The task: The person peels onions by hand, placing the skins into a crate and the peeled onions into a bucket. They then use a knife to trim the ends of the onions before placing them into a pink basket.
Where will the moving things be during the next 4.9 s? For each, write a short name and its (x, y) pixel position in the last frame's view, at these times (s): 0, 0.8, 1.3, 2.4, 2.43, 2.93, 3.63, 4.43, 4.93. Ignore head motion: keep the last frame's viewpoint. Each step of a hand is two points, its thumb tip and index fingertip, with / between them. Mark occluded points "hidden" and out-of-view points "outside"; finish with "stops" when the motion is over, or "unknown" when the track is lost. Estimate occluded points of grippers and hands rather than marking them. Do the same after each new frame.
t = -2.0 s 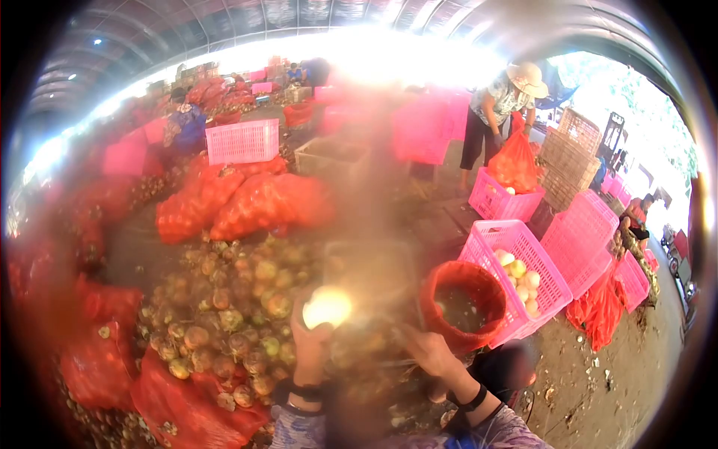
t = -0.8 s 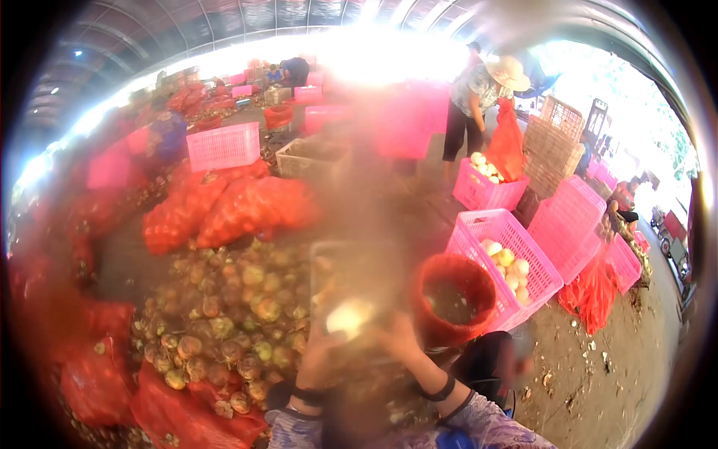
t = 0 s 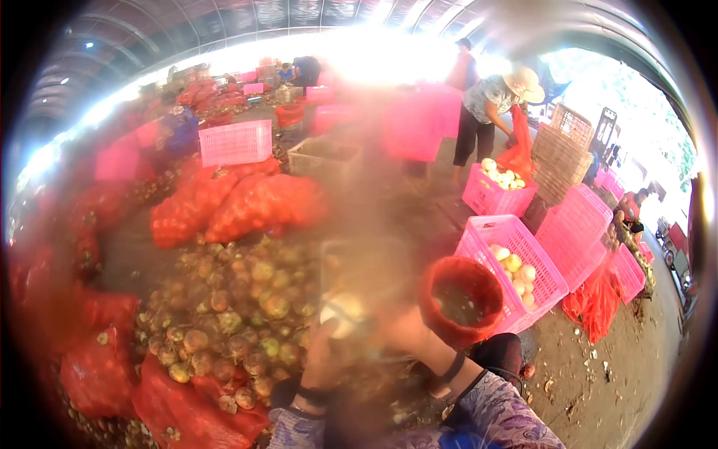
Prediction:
peeled white onion: (342, 313) (331, 318) (335, 317) (348, 322) (349, 324) (337, 318) (460, 308) hidden hidden
small knife: (348, 315) (346, 321) (345, 326) hidden hidden hidden hidden (396, 327) (408, 324)
left hand: (335, 316)/(344, 296) (314, 321)/(337, 304) (345, 332)/(331, 297) (373, 336)/(348, 302) (373, 336)/(350, 301) (366, 339)/(350, 300) (492, 286)/(491, 282) (421, 292)/(409, 268) (218, 349)/(212, 346)
right hand: (371, 321)/(374, 304) (366, 314)/(369, 308) (369, 327)/(369, 304) (400, 323)/(397, 312) (399, 321)/(398, 310) (398, 322)/(403, 318) (420, 368)/(418, 351) (401, 347)/(395, 334) (397, 342)/(396, 335)

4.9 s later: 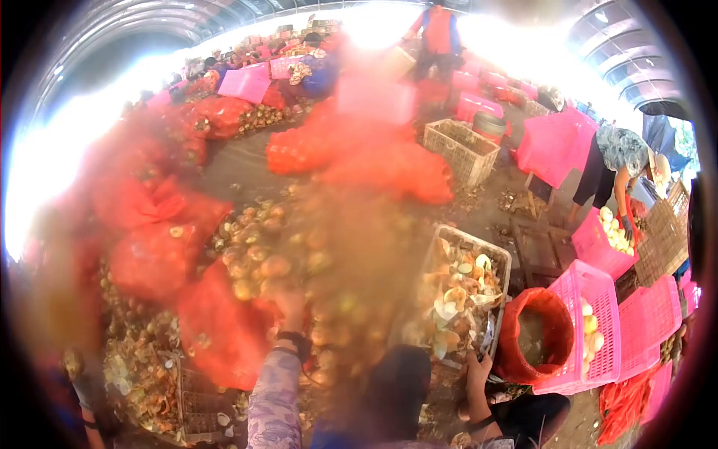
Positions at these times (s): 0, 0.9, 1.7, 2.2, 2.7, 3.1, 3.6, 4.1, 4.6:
small knife: (486, 337) (479, 343) (480, 342) (475, 335) (468, 328) (487, 298) (497, 310) (477, 313) hidden
large yellow onion: hidden hidden hidden hidden (380, 247) (465, 273) (488, 304) (458, 295) (458, 306)
left hand: (296, 284)/(292, 278) (373, 279)/(367, 265) (375, 273)/(371, 269) (382, 234)/(380, 217) (373, 234)/(380, 230) (458, 257)/(474, 251) (491, 292)/(503, 292) (449, 270)/(467, 272) (453, 277)/(468, 282)
right hand: (468, 350)/(469, 342) (465, 353)/(467, 348) (464, 352)/(466, 346) (461, 360)/(466, 355) (459, 339)/(457, 334) (483, 317)/(484, 307) (502, 315)/(505, 312) (488, 334)/(483, 321) (500, 338)/(497, 327)

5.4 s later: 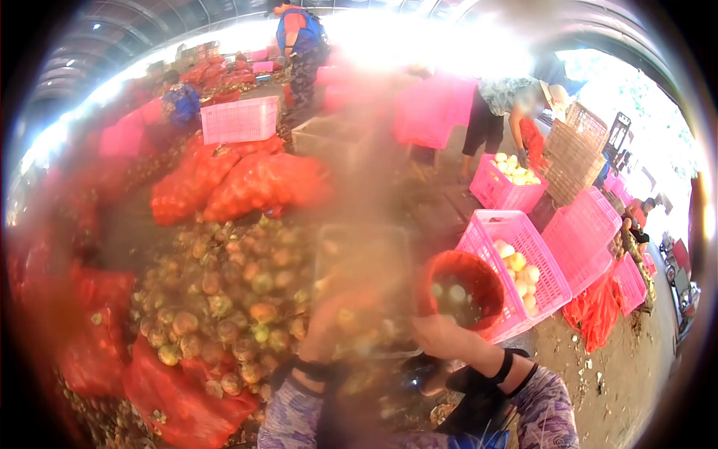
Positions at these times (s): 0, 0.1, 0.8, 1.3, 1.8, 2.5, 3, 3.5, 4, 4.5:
small knife: hidden hidden hidden (376, 323) (386, 314) (402, 299) (396, 308) (441, 287) hidden hidden
large yellow onion: (356, 311) (359, 312) (375, 309) (370, 316) (373, 306) (379, 305) (369, 308) (323, 283) (338, 291) (341, 288)
left hand: (353, 291)/(367, 287) (352, 294)/(368, 291) (386, 309)/(384, 285) (371, 300)/(380, 287) (366, 284)/(371, 276) (379, 304)/(383, 279) (380, 324)/(372, 279) (318, 293)/(332, 277) (340, 299)/(349, 287) (354, 294)/(342, 279)
right hand: (414, 340)/(407, 332) (418, 344)/(407, 333) (383, 364)/(379, 350) (401, 344)/(392, 344) (375, 321)/(379, 308) (395, 295)/(404, 279) (394, 313)/(407, 286) (435, 292)/(446, 281) (367, 314)/(371, 292) (365, 312)/(369, 287)

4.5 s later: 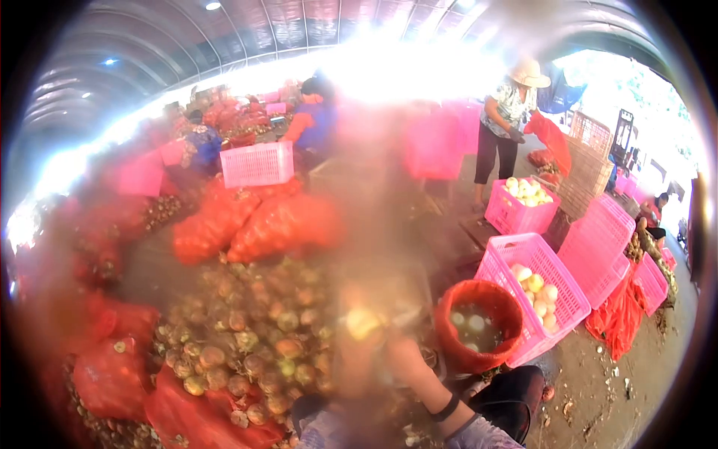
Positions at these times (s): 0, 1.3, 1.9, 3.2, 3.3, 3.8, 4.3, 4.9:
small knife: hidden hidden hidden (418, 328) (418, 328) (409, 341) (458, 293) (388, 345)
large yellow onion: (362, 322) (347, 331) (372, 321) (385, 353) (387, 357) (394, 361) (388, 360) (358, 337)
left hand: (374, 327)/(363, 313) (340, 342)/(346, 329) (359, 340)/(369, 327) (384, 360)/(381, 329) (386, 364)/(384, 331) (385, 361)/(382, 333) (381, 363)/(385, 338) (350, 335)/(366, 323)
right hand: (387, 343)/(389, 320) (409, 352)/(409, 347) (390, 350)/(393, 334) (406, 339)/(413, 326) (409, 337)/(415, 327) (409, 346)/(413, 328) (438, 316)/(439, 314) (402, 361)/(400, 343)

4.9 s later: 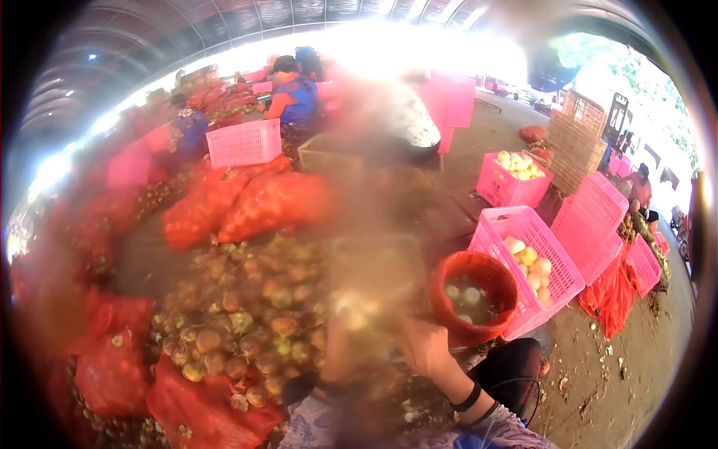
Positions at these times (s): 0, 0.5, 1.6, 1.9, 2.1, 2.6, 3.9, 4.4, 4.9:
small knife: (384, 318) (376, 322) (390, 305) (390, 310) (387, 308) (406, 296) (412, 290) (384, 304) (381, 318)
large yellow onion: (353, 310) (350, 311) (352, 311) (354, 311) (355, 312) (360, 316) (355, 327) (355, 324) (358, 314)
left hand: (345, 308)/(361, 295) (348, 312)/(349, 299) (361, 313)/(350, 288) (351, 311)/(345, 294) (350, 311)/(345, 295) (360, 315)/(357, 296) (347, 341)/(350, 315) (350, 337)/(348, 300) (365, 324)/(353, 288)
right hand: (399, 333)/(396, 315) (400, 338)/(395, 315) (400, 319)/(395, 317) (401, 319)/(397, 330) (401, 318)/(396, 304) (401, 300)/(399, 292) (404, 301)/(409, 286) (384, 308)/(383, 303) (383, 315)/(391, 295)

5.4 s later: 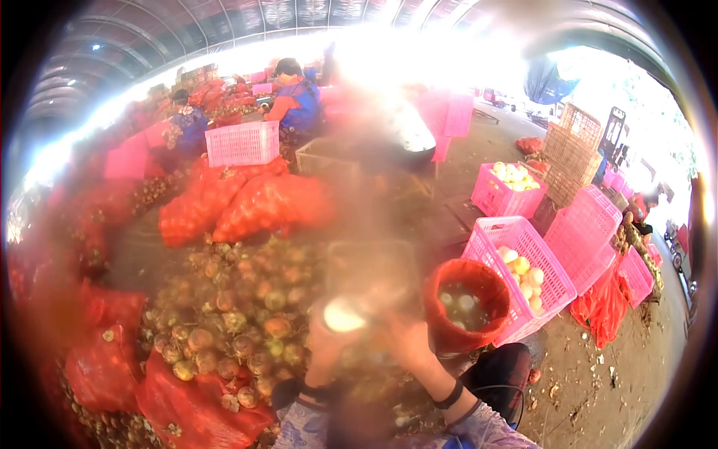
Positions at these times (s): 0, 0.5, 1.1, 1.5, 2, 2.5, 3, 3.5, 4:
small knife: (361, 309) hidden hidden hidden (370, 299) (365, 307) (360, 314) (364, 320) (367, 327)
large yellow onion: (344, 314) (359, 321) (353, 308) (354, 306) (358, 317) (345, 325) (350, 315) (361, 321) (360, 324)
left hand: (359, 328)/(336, 292) (360, 333)/(351, 299) (337, 315)/(358, 302) (359, 308)/(377, 291) (358, 315)/(359, 299) (329, 317)/(349, 299) (331, 307)/(353, 291) (338, 314)/(359, 300) (365, 327)/(366, 301)
right hand: (378, 327)/(382, 300) (394, 316)/(394, 313) (374, 331)/(380, 310) (373, 318)/(374, 299) (381, 311)/(379, 293) (398, 290)/(397, 280) (384, 322)/(384, 313) (392, 313)/(394, 306) (377, 313)/(379, 295)

